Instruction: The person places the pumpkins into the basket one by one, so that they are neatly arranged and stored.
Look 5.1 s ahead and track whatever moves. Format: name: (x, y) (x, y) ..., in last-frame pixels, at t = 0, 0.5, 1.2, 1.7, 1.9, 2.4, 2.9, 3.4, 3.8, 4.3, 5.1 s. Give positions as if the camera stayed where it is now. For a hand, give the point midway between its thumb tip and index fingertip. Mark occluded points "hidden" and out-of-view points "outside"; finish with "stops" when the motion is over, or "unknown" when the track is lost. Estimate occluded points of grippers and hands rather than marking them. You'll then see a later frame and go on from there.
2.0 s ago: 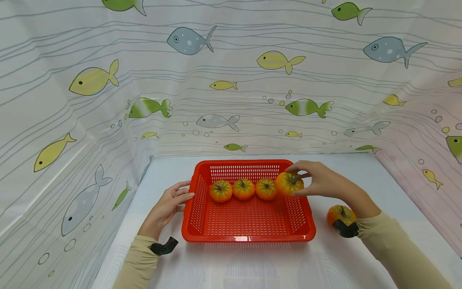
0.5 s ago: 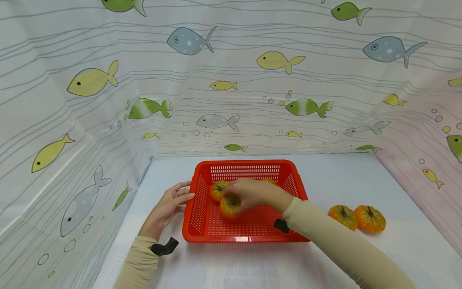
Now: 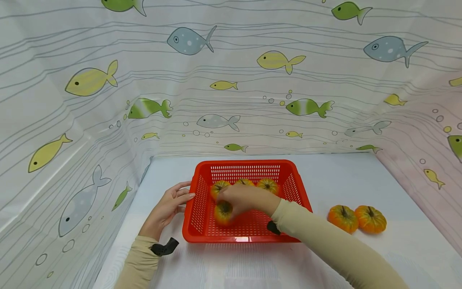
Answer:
right hand: (217, 214) (216, 217) (217, 209) (235, 194) (247, 190) (274, 190) (298, 195) (321, 208) (331, 215) (337, 220) (333, 216)

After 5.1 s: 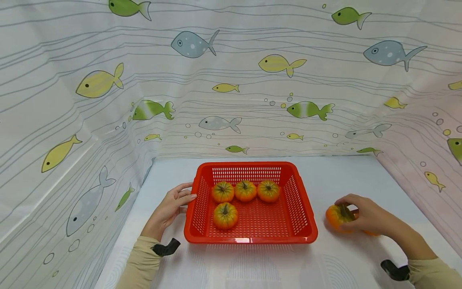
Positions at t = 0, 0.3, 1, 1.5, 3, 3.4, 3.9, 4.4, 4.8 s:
small orange pumpkin: (341, 218) (337, 213) (324, 200) (313, 193) (259, 204) (251, 211) stops
right hand: (334, 217) (331, 211) (318, 200) (305, 195) (252, 207) (243, 213) (239, 215) (239, 216) (243, 208)

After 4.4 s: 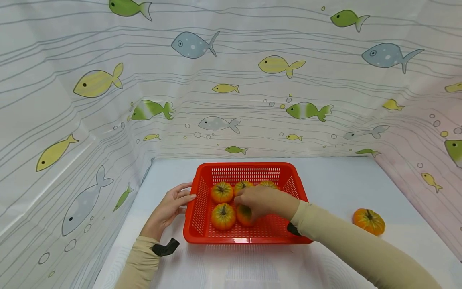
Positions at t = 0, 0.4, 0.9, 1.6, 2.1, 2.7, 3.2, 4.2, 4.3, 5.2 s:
small orange pumpkin: (369, 222) (369, 222) (369, 222) (369, 222) (369, 222) (369, 222) (368, 221) (363, 218) (361, 217) (340, 204)
right hand: (239, 216) (242, 209) (254, 200) (283, 193) (313, 191) (356, 209) (367, 219) (362, 217) (360, 216) (338, 203)

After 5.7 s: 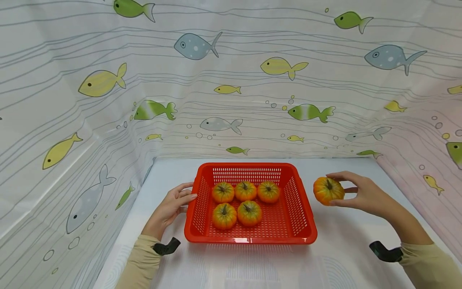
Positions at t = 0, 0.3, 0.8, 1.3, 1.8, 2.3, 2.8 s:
small orange pumpkin: (328, 191) (313, 189) (292, 194) (278, 202) (273, 212) (277, 217) (278, 218)
right hand: (324, 191) (308, 190) (286, 197) (271, 204) (265, 215) (264, 215) (266, 221)

